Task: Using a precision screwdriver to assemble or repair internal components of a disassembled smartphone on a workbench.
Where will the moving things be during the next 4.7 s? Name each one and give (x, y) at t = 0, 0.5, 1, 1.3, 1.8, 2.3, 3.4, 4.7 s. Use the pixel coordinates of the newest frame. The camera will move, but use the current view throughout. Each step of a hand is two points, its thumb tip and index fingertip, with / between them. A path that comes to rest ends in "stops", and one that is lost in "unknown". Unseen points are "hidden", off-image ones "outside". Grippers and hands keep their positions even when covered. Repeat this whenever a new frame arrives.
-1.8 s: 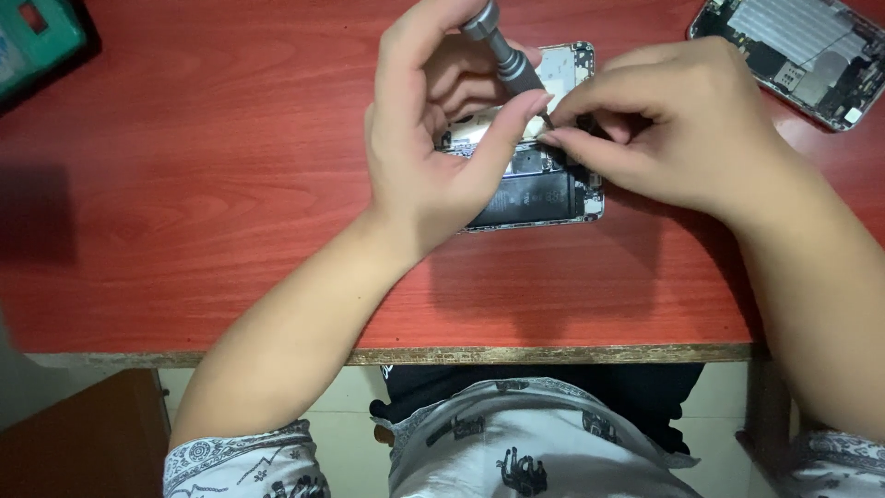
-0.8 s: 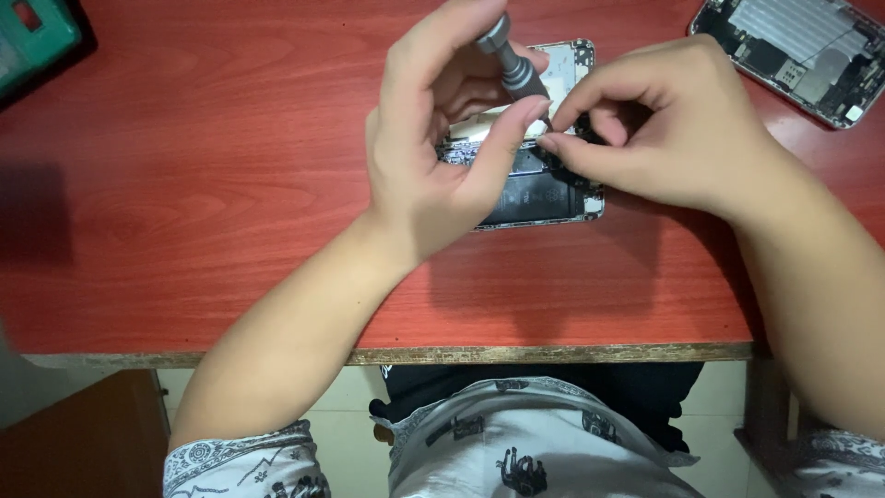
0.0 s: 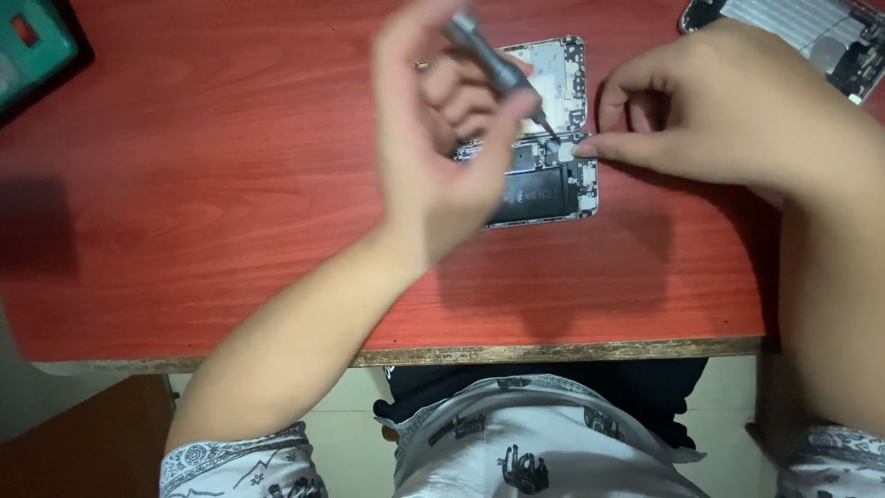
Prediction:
gray precision screwdriver: (502, 71) (582, 139) (585, 141) hidden hidden hidden hidden (465, 30)
left hand: (515, 98)/(430, 14) (589, 166)/(586, 91) (588, 166)/(591, 94) (610, 182)/(654, 141) (642, 188)/(682, 205) (660, 211)/(655, 218) (622, 185)/(673, 140) (484, 44)/(437, 13)
right hand: (584, 150)/(624, 148) (607, 143)/(622, 140) (609, 141)/(628, 143) (625, 140)/(628, 147) (631, 145)/(630, 150) (629, 142)/(628, 148) (632, 147)/(624, 145) (576, 158)/(631, 144)

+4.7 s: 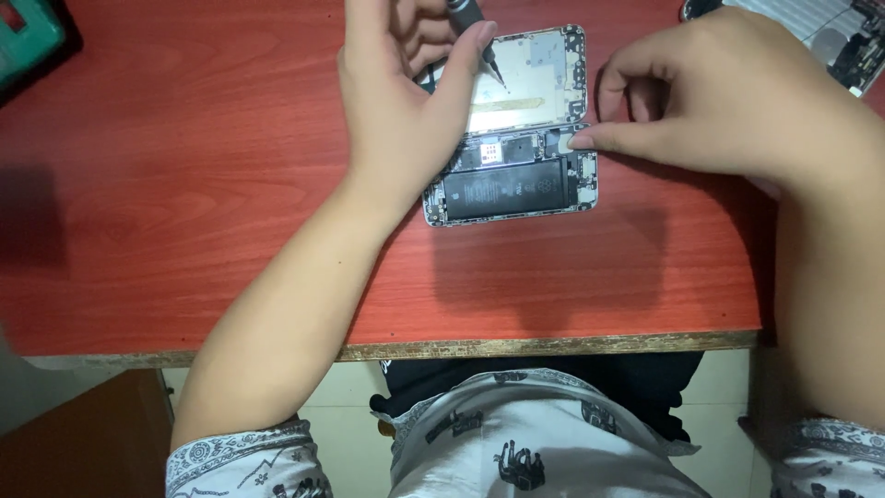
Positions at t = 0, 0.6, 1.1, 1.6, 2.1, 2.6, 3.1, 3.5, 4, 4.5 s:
gray precision screwdriver: (466, 14) (507, 40) (517, 47) (528, 61) (527, 63) (531, 71) (479, 75) (485, 78) (492, 85) (496, 107)
left hand: (485, 29)/outside (530, 67)/outside (538, 79)/outside (543, 88)/outside (543, 94)/outside (549, 99)/outside (506, 102)/(472, 9) (510, 105)/(485, 13) (515, 106)/(503, 24) (528, 107)/(514, 86)
right hand: (577, 148)/(632, 134) (543, 117)/(550, 93) (551, 120)/(558, 122) (551, 122)/(564, 128) (548, 124)/(565, 124) (550, 131)/(567, 131) (577, 132)/(616, 130) (576, 147)/(632, 140) stops

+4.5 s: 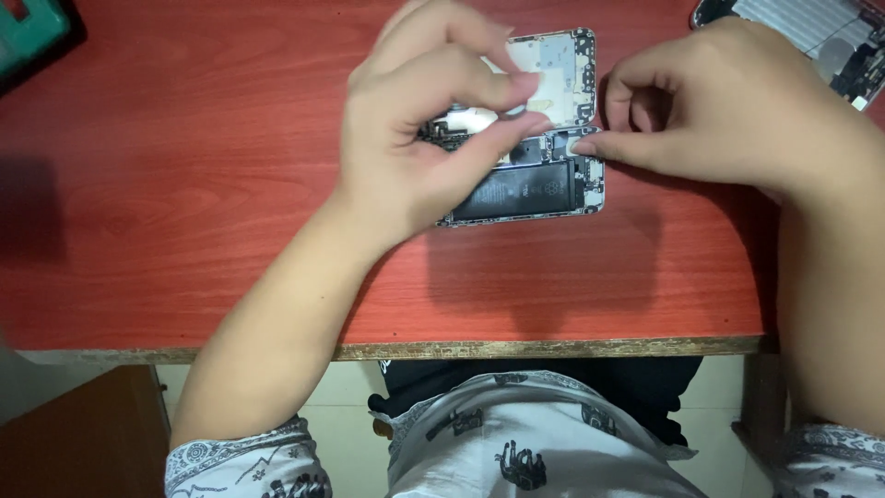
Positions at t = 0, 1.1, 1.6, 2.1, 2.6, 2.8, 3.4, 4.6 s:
gray precision screwdriver: (513, 109) (521, 95) (512, 111) (516, 61) (513, 62) (507, 58) (493, 44) (479, 17)
left hand: (545, 110)/(532, 89) (521, 113)/(536, 71) (521, 110)/(515, 102) (524, 91)/outside (524, 93)/outside (521, 89)/outside (509, 66)/outside (494, 42)/outside
right hand: (582, 150)/(643, 143) (581, 150)/(638, 143) (582, 150)/(635, 142) (580, 151)/(634, 142) (581, 151)/(636, 141) (582, 151)/(628, 138) (569, 185)/(533, 160) unknown

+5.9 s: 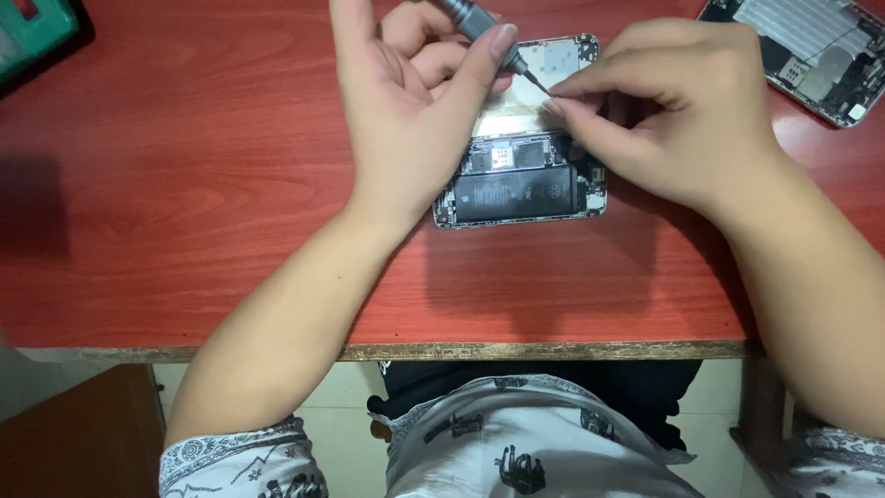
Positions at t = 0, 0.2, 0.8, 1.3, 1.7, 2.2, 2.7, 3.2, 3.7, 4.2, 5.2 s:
gray precision screwdriver: (477, 24) (480, 26) (494, 42) (497, 44) (474, 25) (543, 84) (595, 137) (601, 140) hidden hidden (521, 49)
left hand: (501, 37)/outside (502, 44)/outside (531, 74)/outside (534, 76)/outside (505, 49)/outside (559, 108)/(506, 6) (601, 166)/(623, 89) (605, 166)/(630, 94) (655, 205)/(639, 212) (653, 199)/(634, 211) (541, 83)/outside
right hand: (548, 94)/(559, 99) (555, 94)/(560, 97) (550, 108)/(560, 109) (548, 111)/(560, 111) (586, 104)/(594, 83) (601, 143)/(629, 144) (611, 144)/(632, 151) (616, 143)/(637, 150) (616, 146)/(630, 148) (609, 148)/(630, 154) (589, 205)/(642, 147)

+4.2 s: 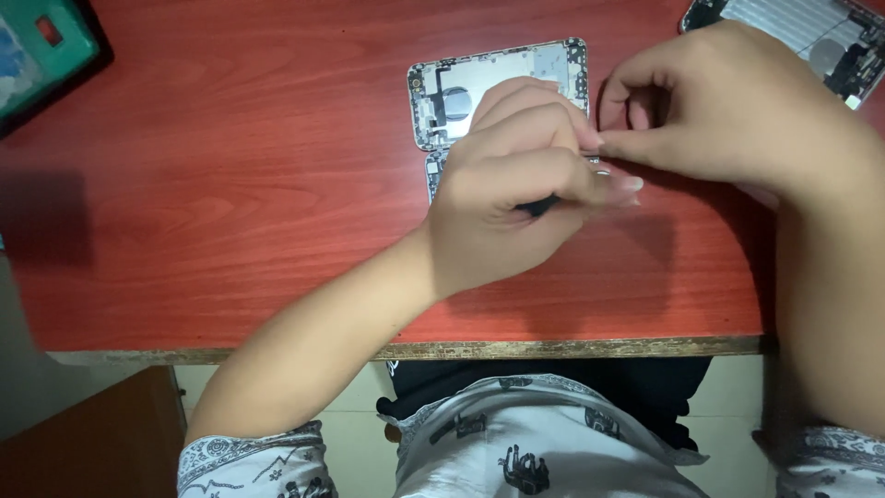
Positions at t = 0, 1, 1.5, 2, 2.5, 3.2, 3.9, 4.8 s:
gray precision screwdriver: hidden (505, 51) (492, 68) (481, 57) (499, 71) (486, 79) hidden (516, 99)
opened smartphone with black battery and unfolded screen: (503, 134) (503, 134) (508, 136) (502, 138) (526, 127) (513, 132) stops
left hand: (633, 192)/(614, 204) (526, 83)/outside (511, 90)/(475, 3) (503, 76)/outside (517, 98)/(480, 6) (501, 101)/(466, 21) (489, 167)/(547, 150) (517, 135)/(535, 51)
right hand: (601, 145)/(622, 150) (583, 201)/(634, 143) (578, 233)/(618, 134) (552, 240)/(551, 125) (575, 228)/(584, 113) (573, 233)/(565, 115) stops

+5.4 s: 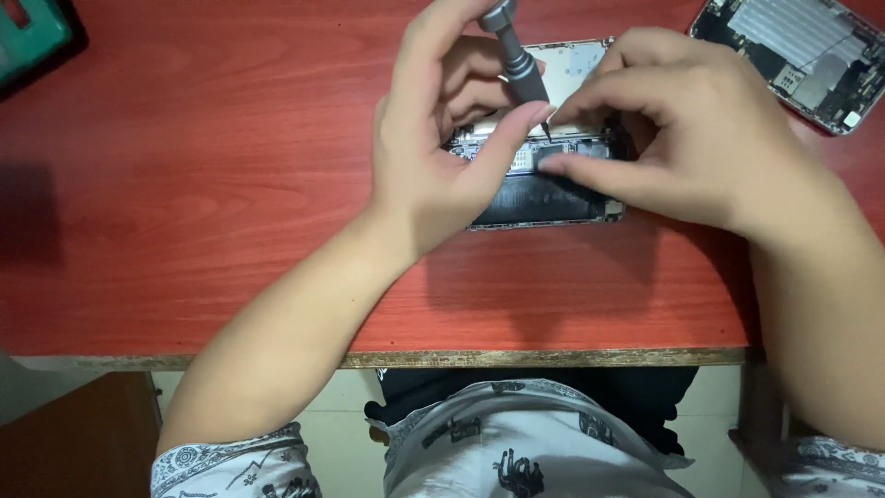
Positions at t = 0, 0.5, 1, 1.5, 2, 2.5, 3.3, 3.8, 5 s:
gray precision screwdriver: (521, 71) (560, 87) (565, 87) (563, 90) (561, 93) (559, 97) (540, 85) (527, 77) hidden
left hand: (540, 109)/(494, 2) (568, 123)/(546, 19) (572, 125)/(576, 26) (562, 140)/(607, 64) (521, 166)/(614, 118) (568, 136)/(581, 45) (557, 116)/(522, 16) (550, 108)/(498, 10) (537, 195)/(643, 154)
right hand: (551, 177)/(561, 116) (629, 106)/(635, 103) (626, 144)/(628, 138) (625, 143)/(641, 139) (622, 144)/(643, 136) (619, 131)/(632, 134) (569, 151)/(582, 152) (602, 112)/(604, 110) (631, 145)/(650, 161)

